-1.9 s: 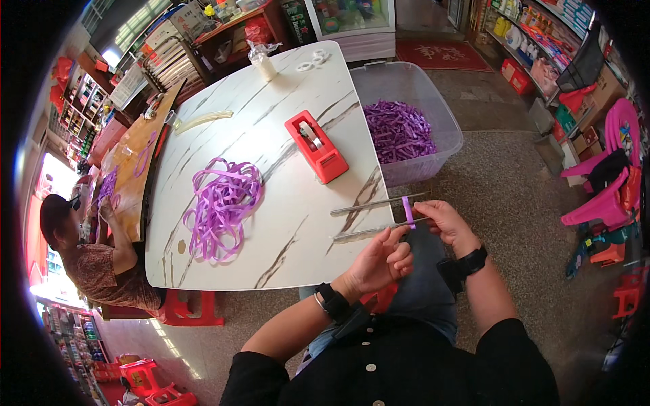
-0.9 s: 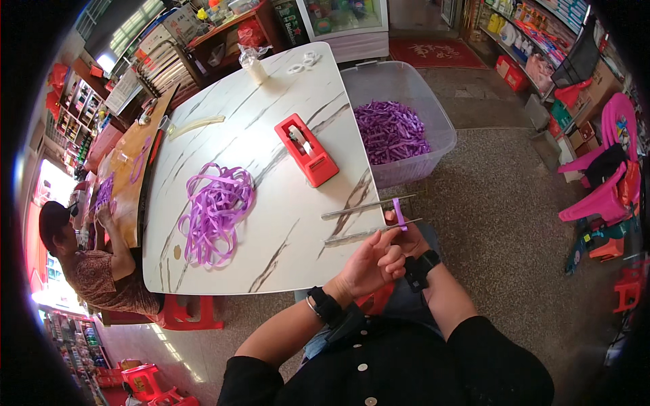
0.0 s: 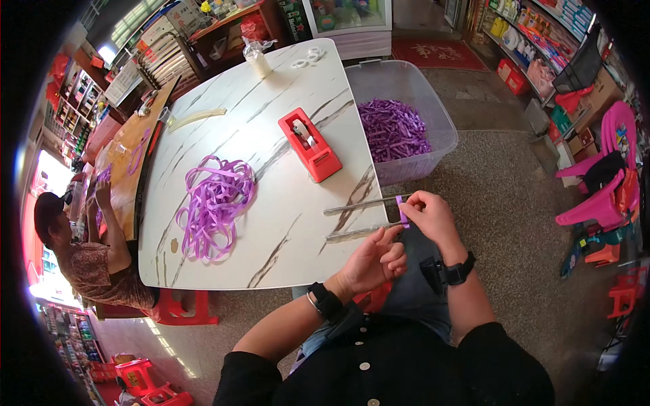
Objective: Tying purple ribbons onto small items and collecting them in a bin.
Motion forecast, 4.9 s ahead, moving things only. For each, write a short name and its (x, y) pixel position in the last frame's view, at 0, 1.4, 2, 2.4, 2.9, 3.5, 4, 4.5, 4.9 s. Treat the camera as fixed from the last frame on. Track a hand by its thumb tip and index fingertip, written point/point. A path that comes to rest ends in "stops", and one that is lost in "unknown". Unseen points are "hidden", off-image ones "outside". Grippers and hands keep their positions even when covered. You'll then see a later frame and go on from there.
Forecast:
small folded purple ribbon bundle: (402, 211) (405, 211) (393, 97) (281, 113) stops
purple ribbon loop with clasp: hidden hidden hidden hidden (229, 182) (244, 171) (253, 139) (211, 119) (157, 133)
tangled pile of purple ribbons: (216, 205) (216, 205) (216, 205) (216, 205) (207, 211) (207, 224) (237, 208) (215, 216) (212, 224)
left hand: (384, 227)/(408, 228) (373, 220)/(411, 228) (359, 219)/(398, 232) (287, 211)/(297, 231) (260, 216)/(269, 228) (258, 178)/(236, 160) (216, 187)/(223, 182) (192, 189)/(176, 171) (243, 186)/(237, 151)
right hand: (402, 207)/(410, 210) (406, 201)/(398, 208) (388, 103)/(397, 108) (260, 167)/(258, 166) (242, 177)/(236, 174) (257, 150)/(239, 140) (270, 96)/(259, 93) (237, 69)/(226, 71) (113, 44)/(111, 49)

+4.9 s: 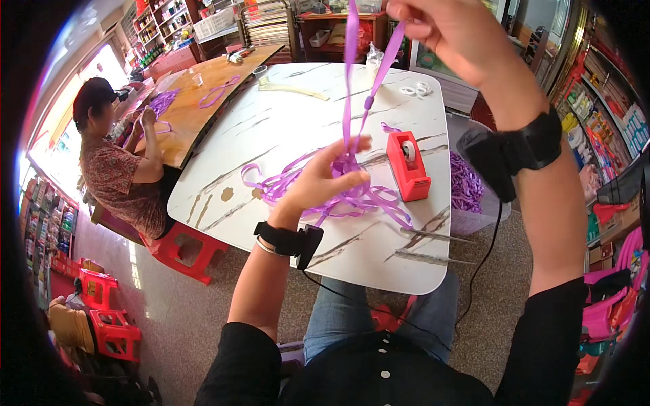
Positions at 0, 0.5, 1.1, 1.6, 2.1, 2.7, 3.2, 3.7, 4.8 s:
purple ribbon loop with clasp: (361, 86) (393, 79) (498, 93) (524, 224) (502, 268) (509, 298) (510, 300) (503, 302) (502, 300)
tangled pile of purple ribbons: (325, 193) (333, 191) (320, 193) (309, 190) stops
left hand: (366, 174)/(367, 142) (321, 160)/(329, 161) (293, 157)/(277, 144) (521, 211)/(527, 207) (471, 221)/(468, 241) (467, 302)/(479, 282) (508, 302)/(511, 295) (503, 295)/(497, 304) (498, 295)/(499, 296)
right hand: outside outside (505, 13)/(495, 4) (563, 186)/(550, 169) (533, 298)/(523, 294) (544, 297)/(540, 279) (530, 287)/(519, 274) (519, 306)/(513, 307) (509, 304)/(515, 292)

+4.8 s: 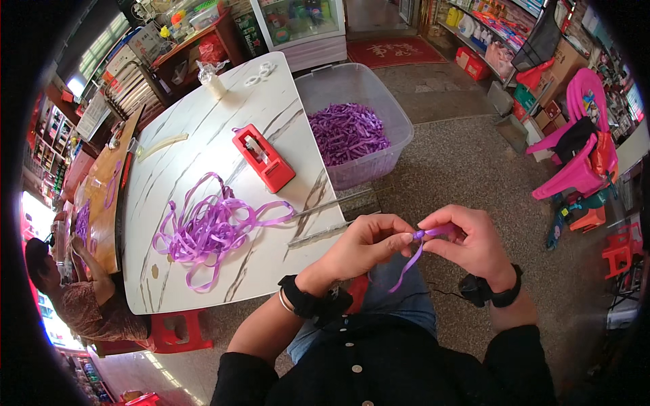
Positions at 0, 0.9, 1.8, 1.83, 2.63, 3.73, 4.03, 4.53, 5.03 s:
purple ribbon loop with clasp: (418, 244) (417, 224) (411, 223) (410, 223) (409, 236) (386, 202) (379, 205) (376, 226) (369, 225)
left hand: (409, 241)/(415, 239) (407, 234)/(408, 227) (408, 227)/(409, 235) (407, 227)/(409, 234) (403, 228)/(407, 236) (373, 186)/(400, 183) (376, 201)/(404, 198) (376, 235)/(396, 222) (290, 197)/(314, 212)
right hand: (430, 245)/(428, 228) (424, 229)/(426, 218) (423, 224)/(421, 212) (422, 223)/(421, 212) (420, 229)/(420, 223) (391, 208)/(376, 208) (395, 209)/(381, 222) (399, 221)/(394, 241) (408, 236)/(408, 254)

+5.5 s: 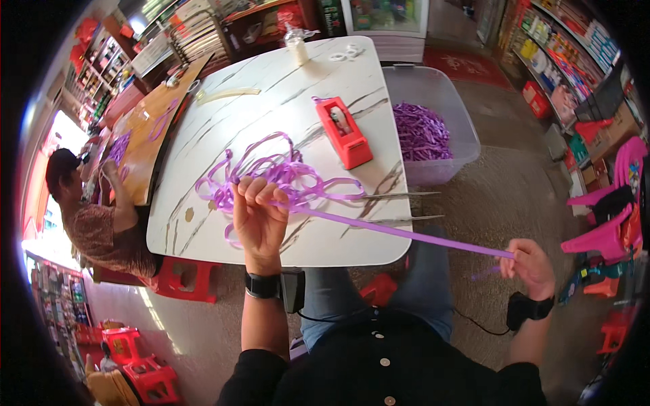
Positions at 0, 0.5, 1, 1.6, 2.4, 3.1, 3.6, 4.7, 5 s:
purple ribbon loop with clasp: (396, 231) (388, 245) (404, 241) (451, 237) (461, 256) (456, 246) (454, 249) (453, 256) (464, 254)
left hand: (232, 186)/(239, 195) (229, 208)/(234, 216) (229, 206)/(235, 214) (229, 194)/(237, 203) (457, 250)/(454, 258) (443, 253)/(443, 249) (446, 254)/(442, 250) (443, 253)/(441, 255) (450, 247)/(441, 261)
right hand: (514, 252)/(514, 267) (540, 252)/(542, 260) (551, 245)/(549, 246) (576, 249)/(572, 240) (484, 243)/(478, 227) (466, 248)/(461, 230) (464, 250)/(458, 235) (467, 258)/(461, 240) (489, 241)/(465, 257)

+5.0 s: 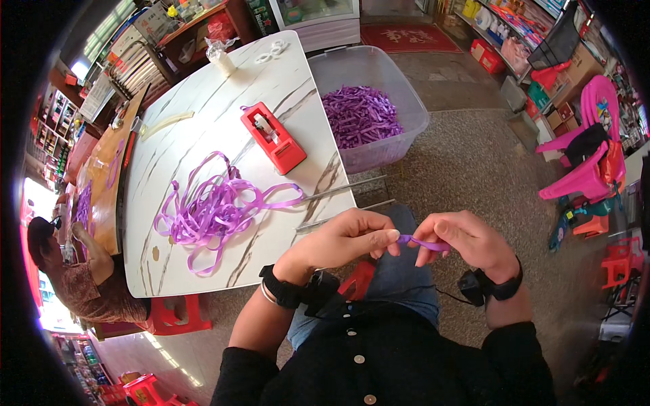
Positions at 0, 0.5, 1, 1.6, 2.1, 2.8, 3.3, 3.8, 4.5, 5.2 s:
purple ribbon loop with clasp: (414, 242) (409, 239) (425, 206) (411, 197) (412, 226) (390, 260) (398, 278) (406, 195) (364, 196) (376, 214)
left hand: (396, 238)/(392, 253) (397, 230)/(398, 247) (428, 210)/(431, 218) (358, 159)/(372, 183) (330, 230)/(330, 250) (379, 268)/(375, 274) (382, 276)/(380, 277) outside (366, 180)/(363, 176) (366, 181)/(358, 180)
right hand: (437, 224)/(418, 244) (434, 233)/(420, 240) (429, 222)/(426, 211) (421, 266)/(417, 261) (483, 219)/(484, 207) (435, 244)/(432, 223) (401, 275)/(398, 281) (412, 190)/(406, 191) (377, 197)/(372, 200) (388, 244)/(385, 246)

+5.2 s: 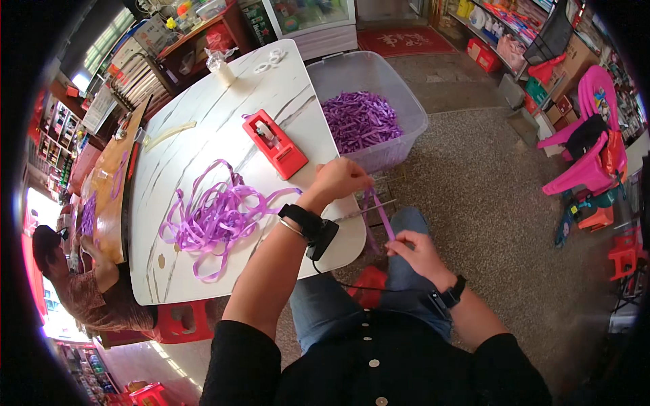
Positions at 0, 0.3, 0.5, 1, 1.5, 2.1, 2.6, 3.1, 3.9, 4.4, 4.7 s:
purple ribbon loop with clasp: (379, 216) (389, 237) (392, 252) (397, 255) (399, 256) (416, 227) (359, 144) (360, 172) (384, 229) (391, 228) (381, 192)
right hand: (392, 245)/(389, 247) (411, 295)/(412, 294) (417, 323)/(419, 319) (418, 332)/(424, 327) (421, 331)/(425, 326) (474, 281)/(457, 259) (346, 82)/(334, 88) (343, 131)/(336, 136) (404, 267)/(396, 276) (417, 264)/(411, 275) (397, 174)/(384, 173)

